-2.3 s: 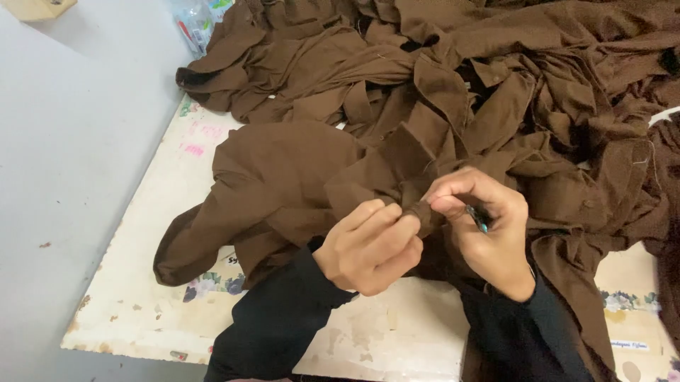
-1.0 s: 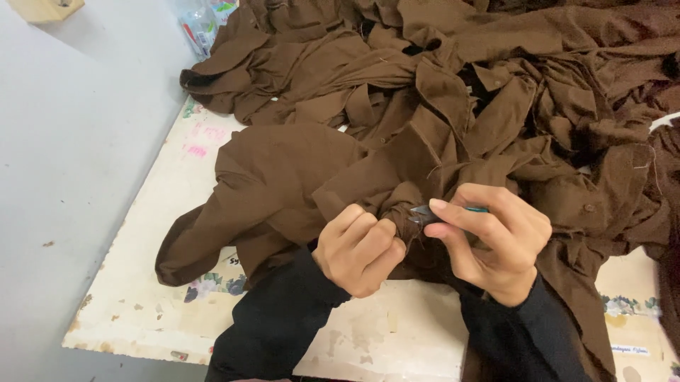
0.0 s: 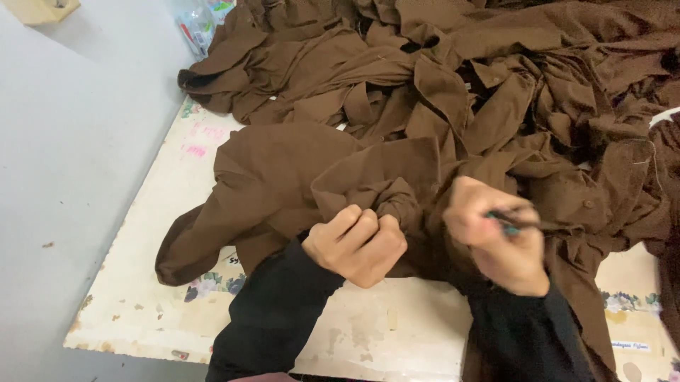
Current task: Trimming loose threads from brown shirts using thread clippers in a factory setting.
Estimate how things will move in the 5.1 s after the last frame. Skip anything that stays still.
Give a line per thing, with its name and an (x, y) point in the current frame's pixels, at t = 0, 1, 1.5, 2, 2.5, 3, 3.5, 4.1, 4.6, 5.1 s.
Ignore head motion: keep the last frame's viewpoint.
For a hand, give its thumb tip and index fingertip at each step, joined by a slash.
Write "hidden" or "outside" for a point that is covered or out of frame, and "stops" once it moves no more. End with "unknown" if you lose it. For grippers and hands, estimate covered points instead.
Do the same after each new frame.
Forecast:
brown shirt: (342, 183) (343, 184) (342, 184) (342, 183) (340, 181) (346, 156) (347, 159) (340, 179) (322, 183) (320, 185)
teal and black thread clippers: (514, 223) (493, 220) (440, 212) (449, 212) (561, 217) (503, 203) (493, 202) (444, 231) (476, 200) (436, 205)
left hand: (380, 226)/(385, 238) (377, 235)/(384, 243) (391, 231)/(382, 241) (384, 228)/(382, 236) (367, 223)/(381, 238) (426, 217)/(386, 210) (392, 197)/(391, 194) (416, 212)/(408, 180) (387, 193)/(388, 167) (391, 199)/(390, 170)
right hand: (465, 216)/(458, 239) (456, 206)/(451, 230) (428, 210)/(434, 197) (436, 204)/(441, 201) (511, 227)/(506, 238) (461, 180)/(456, 186) (447, 186)/(436, 159) (423, 195)/(423, 197) (454, 212)/(465, 172) (437, 202)/(438, 199)

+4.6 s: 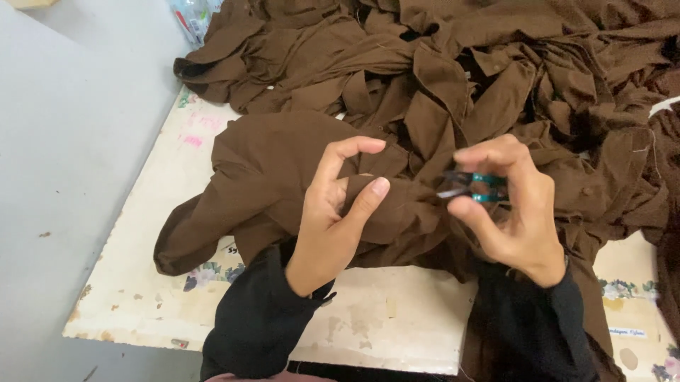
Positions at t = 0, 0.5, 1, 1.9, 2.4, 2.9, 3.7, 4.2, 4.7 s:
brown shirt: (317, 170) (315, 171) (322, 171) (355, 189) (347, 186) (353, 185) stops
teal and black thread clippers: (474, 187) (434, 192) (469, 190) (426, 226) (434, 231) (437, 231) (430, 245) (432, 240) (442, 236)
left hand: (384, 180)/(384, 153) (387, 186)/(386, 156) (390, 189)/(393, 153) (402, 235)/(399, 228) (405, 258)/(397, 262) (409, 254)/(417, 253) (409, 261)/(413, 233) (408, 257)/(406, 224) (392, 244)/(400, 242)
right hand: (452, 200)/(463, 159) (434, 189)/(435, 186) (455, 197)/(454, 172) (400, 218)/(397, 229) (414, 224)/(411, 236) (415, 226)/(411, 236) (411, 254)/(416, 261) (419, 250)/(411, 243) (414, 235)/(412, 236)

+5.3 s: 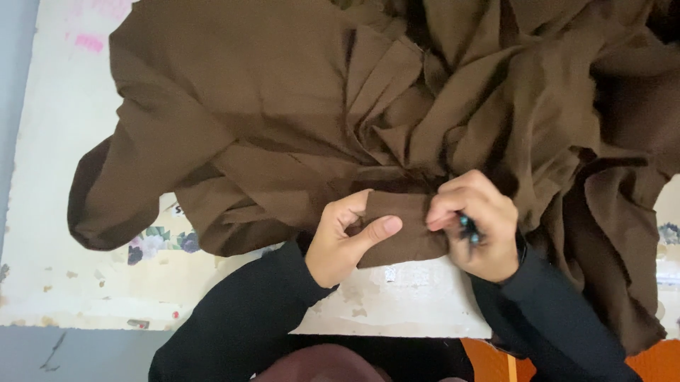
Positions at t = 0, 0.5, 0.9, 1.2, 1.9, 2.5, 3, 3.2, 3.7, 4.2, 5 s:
teal and black thread clippers: (469, 229) (459, 209) (450, 208) (445, 217) (443, 218) (445, 223) (451, 209) (446, 208) (446, 209) (504, 205) (501, 201)
left hand: (396, 217)/(406, 211) (394, 221)/(394, 220) (387, 215)/(392, 212) (389, 217)/(391, 212) (386, 215)/(391, 212) (389, 220)/(392, 219) (389, 224)/(393, 216) (390, 224)/(392, 221) (389, 222)/(375, 232) (424, 273)/(408, 263) (384, 248)/(395, 232)
right hand: (434, 212)/(427, 221) (441, 224)/(448, 189) (429, 218)/(439, 195) (427, 231)/(429, 212) (428, 229)/(433, 211) (431, 231)/(434, 218) (434, 212)/(439, 196) (434, 209)/(439, 201) (430, 211)/(436, 203) (456, 187)/(458, 199) (468, 171)/(462, 151)

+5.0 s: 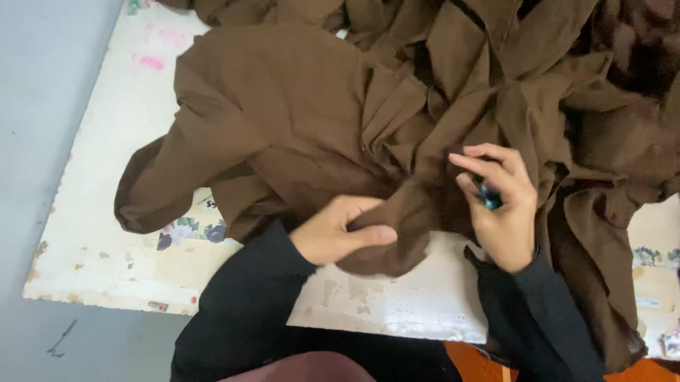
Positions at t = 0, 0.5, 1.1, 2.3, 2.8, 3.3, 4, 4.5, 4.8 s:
teal and black thread clippers: (488, 195) (508, 202) (443, 235) (472, 215) (443, 234) (452, 213) (446, 224) (508, 210) (426, 258)
left hand: (391, 233)/(400, 224) (408, 230)/(398, 231) (404, 234)/(414, 224) (396, 216)/(407, 204) (415, 218)/(411, 225) (398, 221)/(410, 244) (401, 227)/(402, 251) (403, 232)/(399, 249) (384, 202)/(381, 223)
right hand: (461, 172)/(456, 154) (476, 176)/(470, 183) (407, 208)/(408, 206) (439, 224)/(477, 170) (409, 209)/(401, 216) (441, 222)/(430, 196) (431, 231)/(421, 213) (476, 196)/(461, 211) (389, 254)/(397, 228)

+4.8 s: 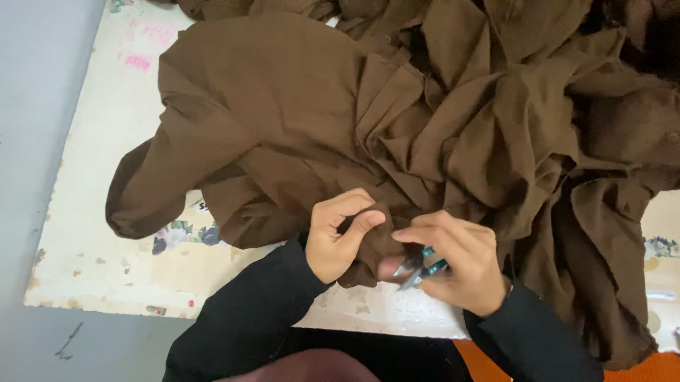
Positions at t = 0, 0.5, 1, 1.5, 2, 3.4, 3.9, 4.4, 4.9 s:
teal and black thread clippers: (423, 266) (448, 259) (506, 241) (455, 254) (481, 229) (468, 266) (442, 248) (431, 243) (456, 232)
left hand: (378, 207)/(376, 228) (371, 195)/(366, 223) (380, 210)/(374, 232) (400, 232)/(395, 244) (402, 243)/(401, 261) (405, 236)/(387, 256) (374, 268)/(390, 272) (391, 259)/(394, 270) (386, 252)/(378, 257)
right hand: (384, 262)/(392, 235) (392, 262)/(405, 219) (467, 214)/(458, 228) (421, 230)/(409, 254) (444, 203)/(439, 229) (418, 245)/(414, 240) (418, 261)/(432, 225) (413, 255)/(421, 236) (435, 252)/(432, 174)

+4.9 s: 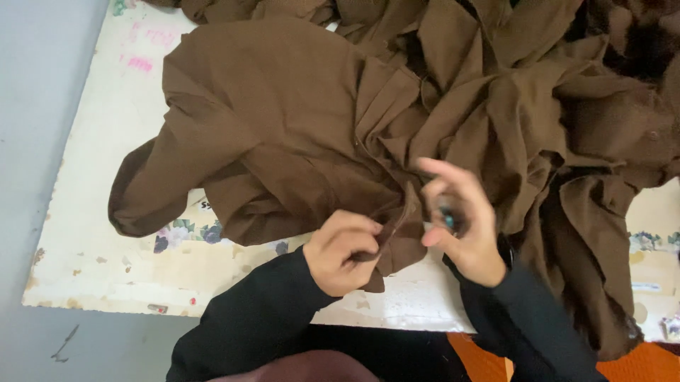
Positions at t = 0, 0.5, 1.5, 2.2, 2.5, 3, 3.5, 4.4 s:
brown shirt: (348, 139) (340, 157) (335, 172) (324, 179) (331, 180) (339, 165) (333, 181) (334, 181)
teal and black thread clippers: (447, 220) (471, 242) (478, 297) (499, 326) (491, 326) (481, 328) (454, 369) (482, 371)
left hand: (381, 242)/(374, 247) (327, 281)/(359, 270) (338, 329)/(352, 290) outside/(414, 357) (393, 361)/(401, 360) (239, 285)/(218, 281) (405, 349)/(401, 347) (369, 323)/(370, 327)
right hand: (428, 238)/(424, 166) (424, 247)/(418, 236) (437, 274)/(447, 250) (474, 318)/(471, 338) (460, 318)/(473, 339) (447, 318)/(465, 343) (409, 333)/(407, 325) (439, 351)/(438, 349)

